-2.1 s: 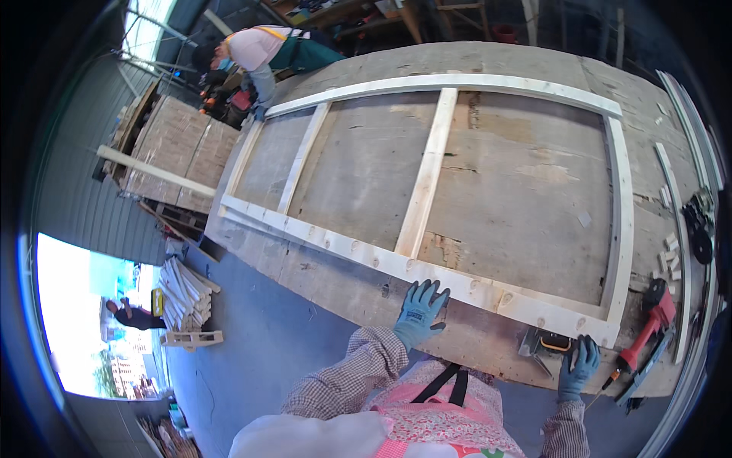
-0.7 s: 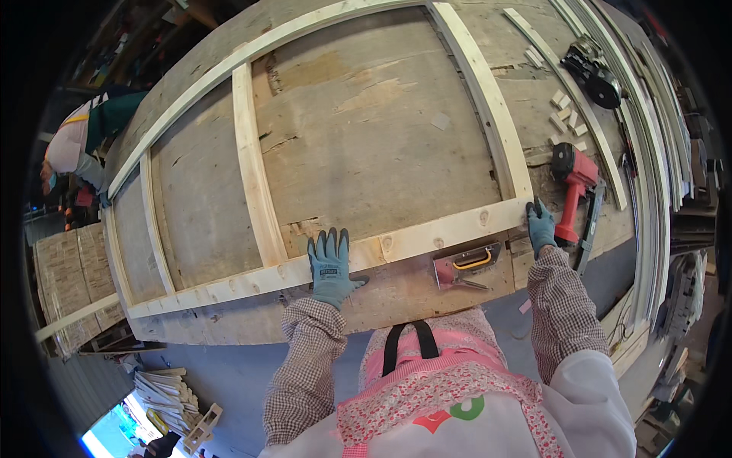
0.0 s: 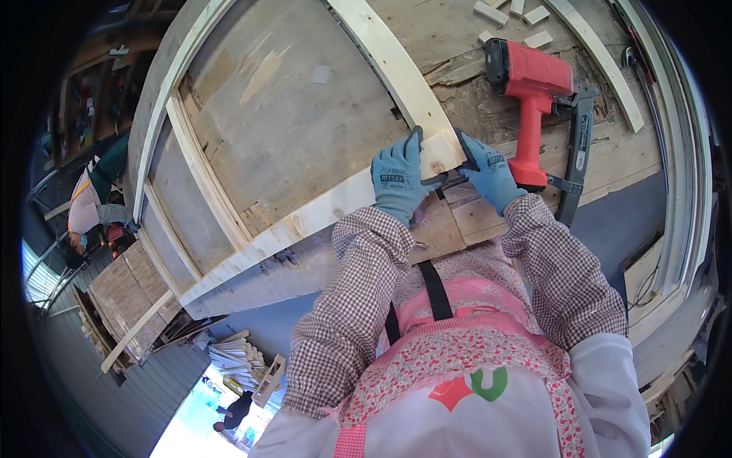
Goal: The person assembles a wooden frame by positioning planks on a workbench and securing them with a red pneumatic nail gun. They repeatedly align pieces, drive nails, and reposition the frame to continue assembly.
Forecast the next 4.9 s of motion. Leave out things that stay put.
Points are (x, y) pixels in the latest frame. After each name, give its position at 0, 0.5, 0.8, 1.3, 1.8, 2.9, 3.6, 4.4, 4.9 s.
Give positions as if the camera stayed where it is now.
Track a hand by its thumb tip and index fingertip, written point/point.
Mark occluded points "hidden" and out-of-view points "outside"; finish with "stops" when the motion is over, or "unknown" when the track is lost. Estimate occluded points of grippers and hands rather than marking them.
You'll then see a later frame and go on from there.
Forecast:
small wooden block: hidden hidden hidden hidden hidden (512, 19) (461, 147) (457, 143) (454, 148)
left hand: (443, 180)/(415, 132) (428, 175)/(407, 132) (429, 175)/(405, 133) (436, 180)/(410, 138) (443, 176)/(418, 139) (443, 183)/(418, 144) (445, 177)/(419, 136) (449, 175)/(418, 131) (456, 174)/(438, 128)
right hand: (460, 170)/(459, 132) (458, 164)/(457, 129) (458, 171)/(458, 139) (455, 170)/(456, 133) (461, 173)/(461, 141) (508, 27)/(514, 15) (461, 163)/(470, 162) (463, 154)/(471, 156) (463, 163)/(468, 151)

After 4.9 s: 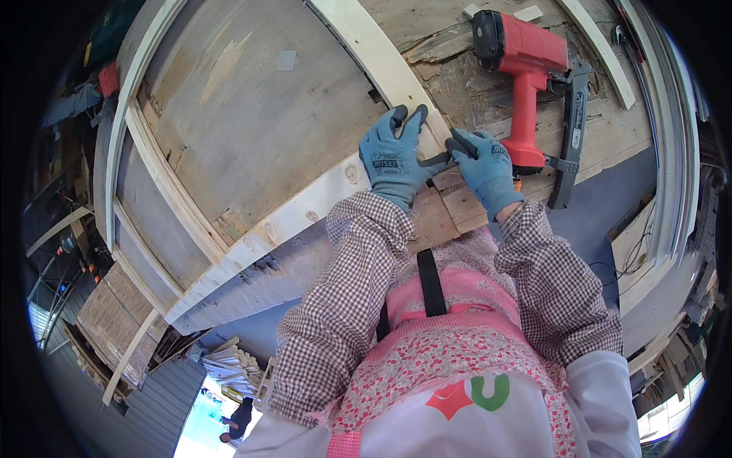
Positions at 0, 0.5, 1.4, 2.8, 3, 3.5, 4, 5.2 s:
red pneumatic nail gun: (527, 73) (527, 73) (527, 73) (594, 152) (575, 182) (539, 171) (527, 168) (530, 182)
left hand: (445, 158)/(422, 109) (438, 159)/(419, 112) (450, 154)/(423, 107) (443, 157)/(423, 112) (446, 157)/(426, 111) (449, 157)/(427, 110) (451, 157)/(431, 108) (423, 165)/(390, 119)
right hand: (452, 146)/(455, 132) (449, 156)/(450, 137) (458, 159)/(454, 132) (585, 173)/(578, 172) (568, 215)/(560, 224) (535, 215)/(534, 225) (530, 209)/(530, 232) (529, 226)/(535, 249)

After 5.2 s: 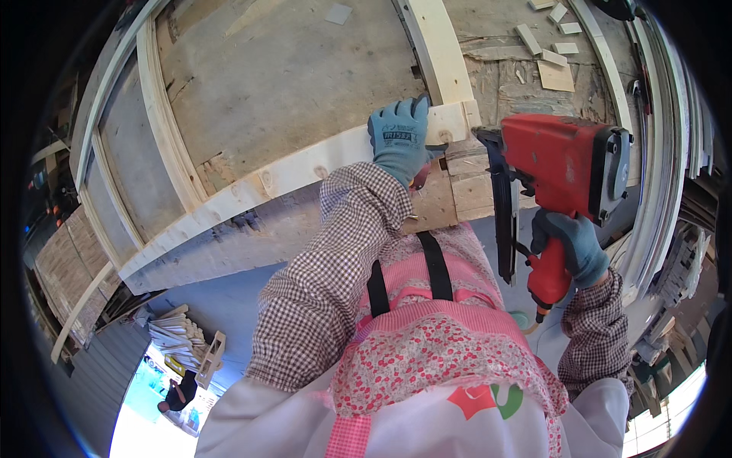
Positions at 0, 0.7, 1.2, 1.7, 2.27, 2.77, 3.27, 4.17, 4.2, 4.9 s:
red pneumatic nail gun: (554, 180) (541, 162) (537, 171) (533, 184) (597, 133) (569, 126) (570, 124) (188, 315) (181, 317) (112, 261)
left hand: (441, 149)/(422, 98) (445, 150)/(426, 101) (446, 146)/(426, 98) (445, 147)/(428, 99) (441, 150)/(424, 103) (437, 154)/(418, 99) (353, 173)/(336, 126) (243, 300)/(228, 297) (239, 304)/(226, 301) (192, 329)/(193, 328)
right hand: (545, 218)/(545, 240) (536, 203)/(536, 222) (531, 209)/(530, 230) (530, 222)/(525, 241) (590, 158)/(611, 140) (557, 150)/(586, 129) (563, 149)/(589, 127) (214, 307)/(219, 289) (199, 302)/(203, 285) (119, 236)/(110, 233)

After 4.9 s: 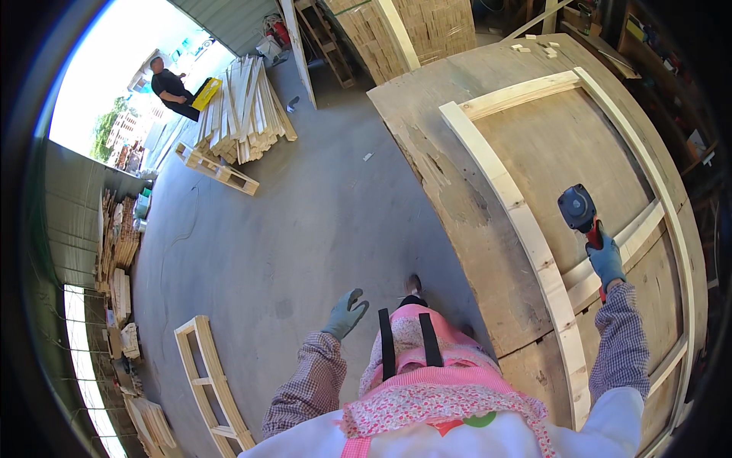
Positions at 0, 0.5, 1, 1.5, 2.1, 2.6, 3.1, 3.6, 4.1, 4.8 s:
red pneumatic nail gun: (583, 218) (569, 207) (537, 159) stops
long knotty wooden plank: (572, 343) (572, 343) (572, 343) (558, 332) (542, 269) (549, 283) (549, 280) (544, 261) (540, 243) (498, 200)
short wooden plank with a round knot: (520, 93) (520, 93) (520, 93) (506, 91) (461, 69) stops
left hand: (368, 305)/(361, 292) (429, 161)/(420, 137) (457, 146)/(447, 121) (456, 139)/(449, 122) (454, 140)/(451, 121) (447, 134)/(454, 125) (448, 133)/(456, 123) (441, 126)/(453, 127) (457, 125)/(457, 129) (466, 136)/(465, 137)
right hand: (592, 245)/(602, 221) (577, 227)/(583, 208) (489, 129)/(479, 103) (482, 128)/(475, 120) (455, 137)/(467, 111) (452, 134)/(467, 116) (453, 134)/(476, 123) (454, 135)/(475, 123) (452, 133)/(477, 124) (473, 133)/(485, 140)

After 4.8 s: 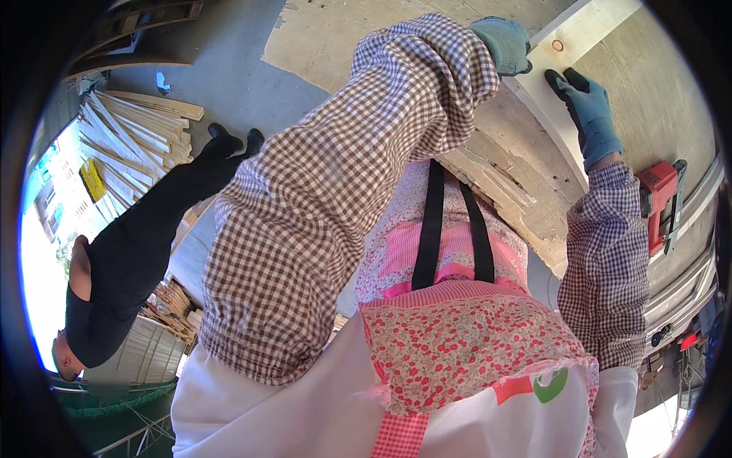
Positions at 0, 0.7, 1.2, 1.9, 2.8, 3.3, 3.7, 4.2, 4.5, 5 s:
red pneumatic nail gun: (659, 200) (659, 200) (659, 200) (659, 200) (651, 191) (682, 243) (625, 198) (615, 190) (610, 191) (637, 200)
long knotty wooden plank: (575, 155) (567, 156) (574, 177) (661, 314) stops
left hand: (524, 66)/(514, 56) (517, 72)/(507, 60) (517, 68)/(519, 49) (518, 73)/(504, 69) (491, 73)/(492, 62) (495, 68)/(500, 66) (505, 73)/(506, 70) (500, 96)/(508, 49) (492, 76)/(506, 42) (491, 74)/(506, 43)
right hand: (550, 77)/(558, 70) (547, 87)/(554, 78) (553, 88)/(555, 75) (576, 96)/(597, 78) (647, 205)/(665, 195) (676, 272)/(670, 267) (606, 229)/(592, 217) (591, 220)/(581, 214) (582, 227)/(572, 221) (613, 223)/(597, 224)

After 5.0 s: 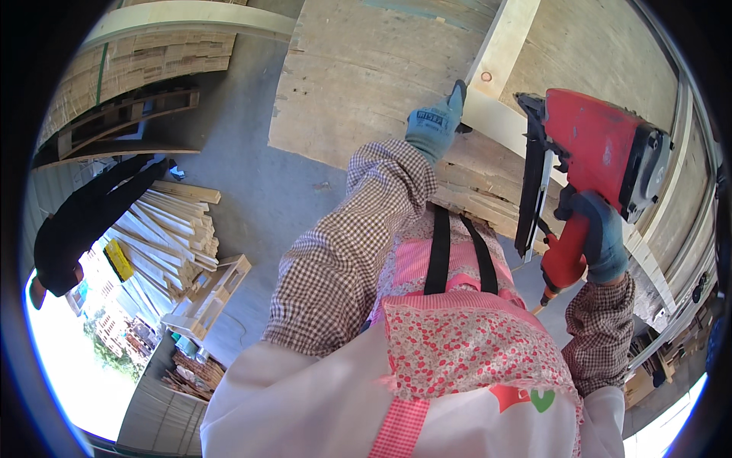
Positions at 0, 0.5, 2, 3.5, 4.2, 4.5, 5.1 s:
red pneumatic nail gun: (589, 166) (576, 130) (556, 172) (524, 365) (576, 359) (591, 348) (610, 325)
short wooden cross plank: (677, 172) (677, 172) (677, 172) (677, 172) (668, 150) (662, 169) (666, 149)
left hand: (450, 115)/(453, 83) (451, 114)/(454, 85) (461, 110)/(458, 102) (589, 254)/(613, 239) (622, 197)/(617, 176) (636, 208)/(626, 181) (639, 188)/(625, 161)
right hand: (580, 196)/(568, 204) (574, 156)/(567, 164) (543, 199)/(536, 207) (515, 362)/(517, 359) (568, 362)/(564, 364) (581, 354)/(579, 352) (600, 323)/(602, 317)

